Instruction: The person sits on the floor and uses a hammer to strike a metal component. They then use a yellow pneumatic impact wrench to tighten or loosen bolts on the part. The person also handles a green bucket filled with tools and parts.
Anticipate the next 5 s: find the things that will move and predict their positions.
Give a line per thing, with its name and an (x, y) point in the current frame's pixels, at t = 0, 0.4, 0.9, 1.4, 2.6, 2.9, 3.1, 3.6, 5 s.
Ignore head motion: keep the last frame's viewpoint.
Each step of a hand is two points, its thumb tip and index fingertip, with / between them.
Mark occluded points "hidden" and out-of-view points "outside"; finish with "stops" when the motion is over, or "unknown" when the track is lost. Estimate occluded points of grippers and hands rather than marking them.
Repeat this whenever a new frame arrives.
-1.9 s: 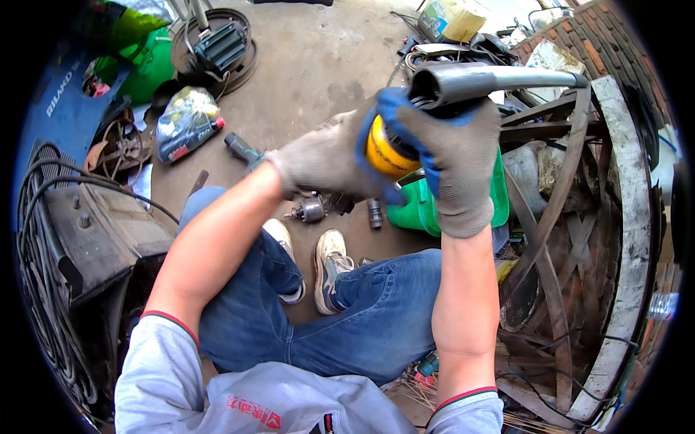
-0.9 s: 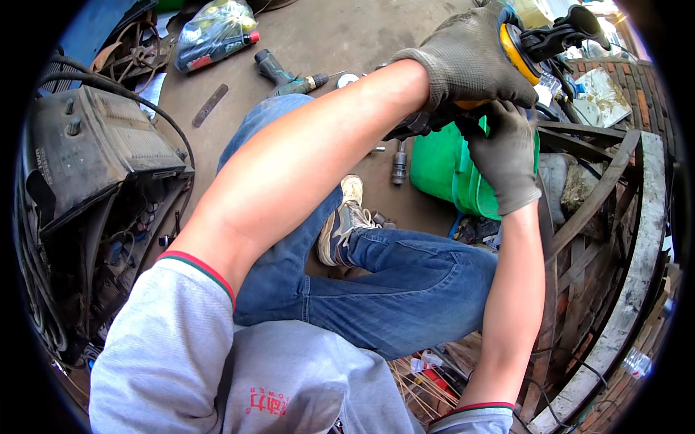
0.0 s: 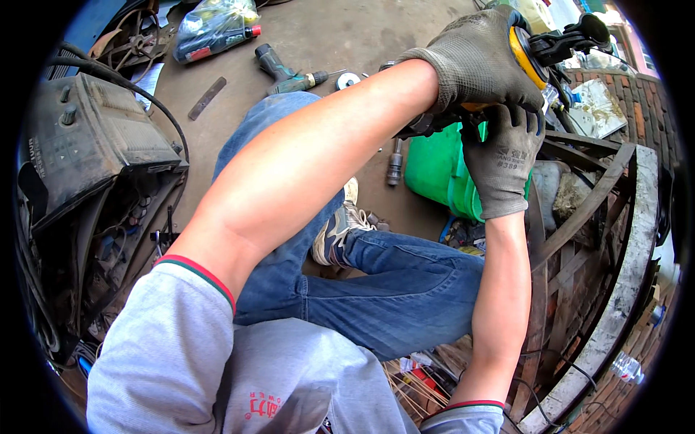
yellow hydraulic puller with steel pump handle: (513, 67) (515, 70) (523, 99) (500, 148) (521, 152) (498, 137) (495, 133) (485, 126) (503, 152)
left hand: (542, 103)/(520, 47) (550, 108)/(530, 45) (548, 141)/(553, 75) (450, 135)/(487, 87) (379, 150)/(378, 144) (381, 158)/(380, 146) (384, 155)/(386, 138) (379, 154)/(375, 139) (361, 156)/(368, 158)
right hand: (472, 121)/(489, 107) (470, 128)/(481, 108) (554, 118)/(541, 83) (525, 120)/(531, 115) (566, 135)/(564, 134) (542, 117)/(537, 118) (544, 120)/(541, 95) (525, 103)/(529, 101) (541, 143)/(541, 135)

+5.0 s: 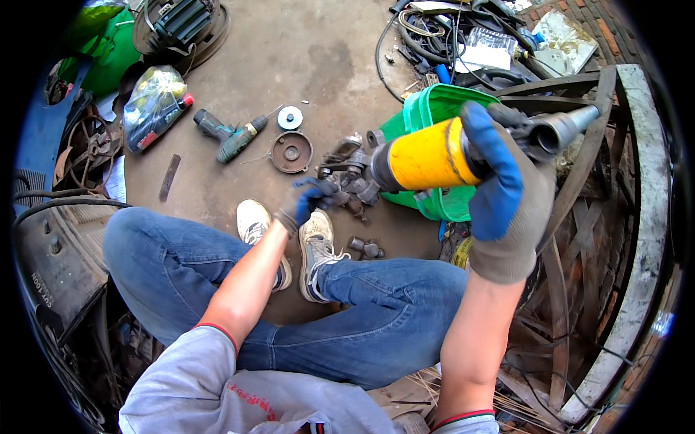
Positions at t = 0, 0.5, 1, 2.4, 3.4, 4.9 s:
yellow hydraulic puller with steel pump handle: (429, 155) (464, 174) (459, 170) (368, 131) (365, 126) (369, 134)
left hand: (320, 188)/(328, 188) (345, 245)/(346, 237) (356, 221)/(357, 216) (333, 168)/(334, 152) (332, 163)/(329, 147) (323, 165)/(320, 152)
right hand: (478, 123)/(477, 110) (514, 159)/(517, 137) (506, 139)/(518, 130) (386, 75)/(388, 57) (392, 98)/(414, 65) (346, 64)/(359, 41)

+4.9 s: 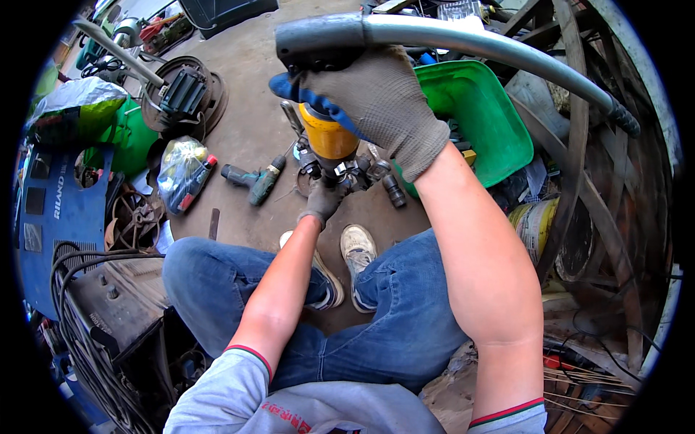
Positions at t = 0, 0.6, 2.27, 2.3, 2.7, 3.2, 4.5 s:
yellow hydraulic puller with steel pump handle: (329, 132) (320, 138) (329, 130) (330, 131) (350, 128) (327, 126) (312, 134)
left hand: (346, 183)/(340, 172) (328, 183)/(327, 179) (312, 182)/(309, 177) (328, 188)/(323, 181) (374, 158)/(368, 175) (343, 162)/(351, 155) (324, 162)/(343, 162)
right hand: (283, 88)/(291, 66) (257, 92)/(283, 76) (291, 81)/(303, 79) (295, 84)/(307, 80) (331, 86)/(344, 82) (274, 65)/(290, 56) (277, 68)/(284, 56)

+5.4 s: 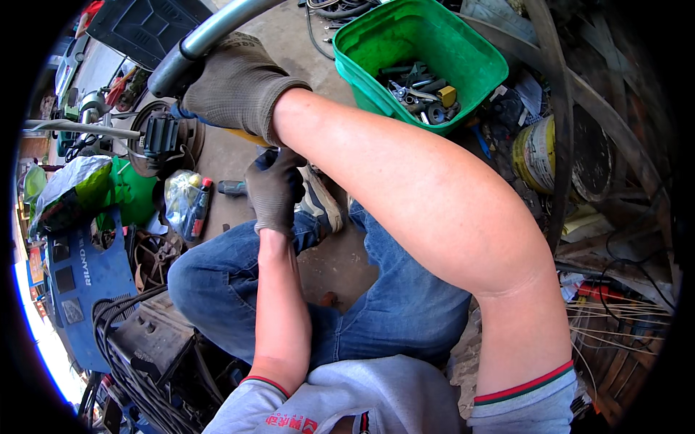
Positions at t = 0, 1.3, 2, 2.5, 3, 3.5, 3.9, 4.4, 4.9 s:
yellow hydraulic puller with steel pump handle: (252, 136) (259, 136) (254, 137) (247, 135) (226, 134) (234, 136) (239, 127) (235, 130) (240, 129)
left hand: (288, 149)/(294, 157) (335, 156)/(332, 151) (349, 158)/(337, 145) (358, 162)/(341, 145) (356, 161)/(344, 152) (347, 166)/(335, 150) (334, 154)/(333, 150) (337, 153)/(337, 154) (339, 152)/(339, 151)
right hand: (191, 97)/(196, 83) (193, 113)/(220, 99) (209, 122)/(233, 110) (213, 120)/(231, 99) (214, 115)/(223, 73) (221, 110)/(225, 77) (224, 93)/(230, 61) (229, 87)/(209, 42) (224, 79)/(220, 41)

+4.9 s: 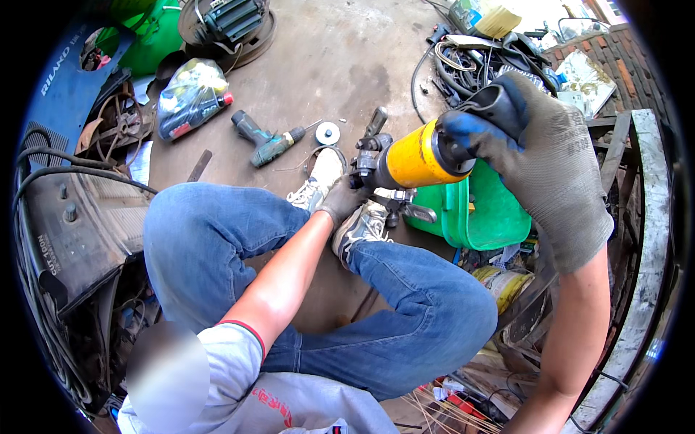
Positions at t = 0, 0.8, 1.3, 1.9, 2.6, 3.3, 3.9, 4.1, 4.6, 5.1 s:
yellow hydraulic puller with steel pump handle: (424, 157) (417, 158) (417, 153) (422, 156) (422, 155) (434, 151) (452, 140) stops
left hand: (372, 188)/(368, 183) (377, 195)/(374, 161) (379, 196)/(373, 161) (376, 192)/(373, 164) (375, 200)/(378, 171) (485, 154)/(487, 91) (475, 177)/(469, 110) (480, 177)/(473, 116) (474, 175)/(468, 106) (473, 173)/(470, 117)
right hand: (472, 123)/(495, 93) (471, 130)/(496, 103) (475, 117)/(493, 101) (486, 136)/(523, 104) (500, 137)/(520, 92) (583, 211)/(591, 208) (640, 222)/(650, 208) (604, 228)/(613, 231) (664, 217)/(675, 197) (647, 207)/(656, 199)

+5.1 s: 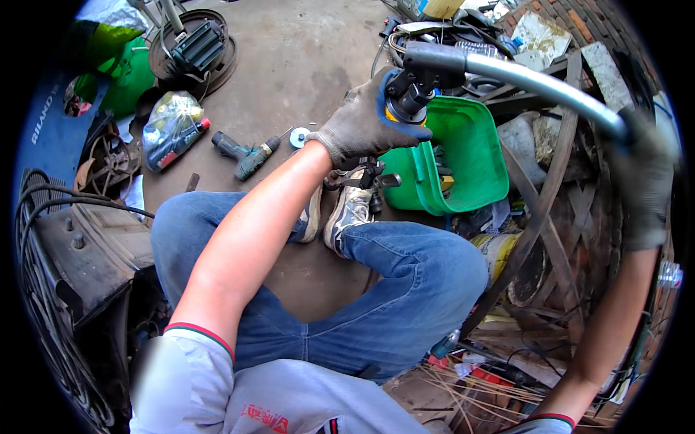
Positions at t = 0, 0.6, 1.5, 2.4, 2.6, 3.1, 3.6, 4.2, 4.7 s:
yellow hydraulic puller with steel pump handle: (397, 114) (397, 114) (393, 110) (389, 111) (392, 112) (391, 111) (395, 111) (392, 106) (386, 101)
left hand: (425, 135)/(413, 88) (422, 130)/(411, 91) (420, 129)/(402, 82) (420, 126)/(403, 81) (423, 131)/(405, 79) (420, 131)/(403, 78) (422, 128)/(408, 82) (429, 126)/(410, 76) (418, 117)/(393, 71)
right hand: (608, 124)/(615, 114) (607, 115)/(615, 95) (591, 109)/(601, 91) (549, 145)/(562, 137) (597, 109)/(613, 93) (597, 120)/(607, 101) (595, 115)/(608, 97) (544, 140)/(554, 134) (508, 163)/(537, 129)

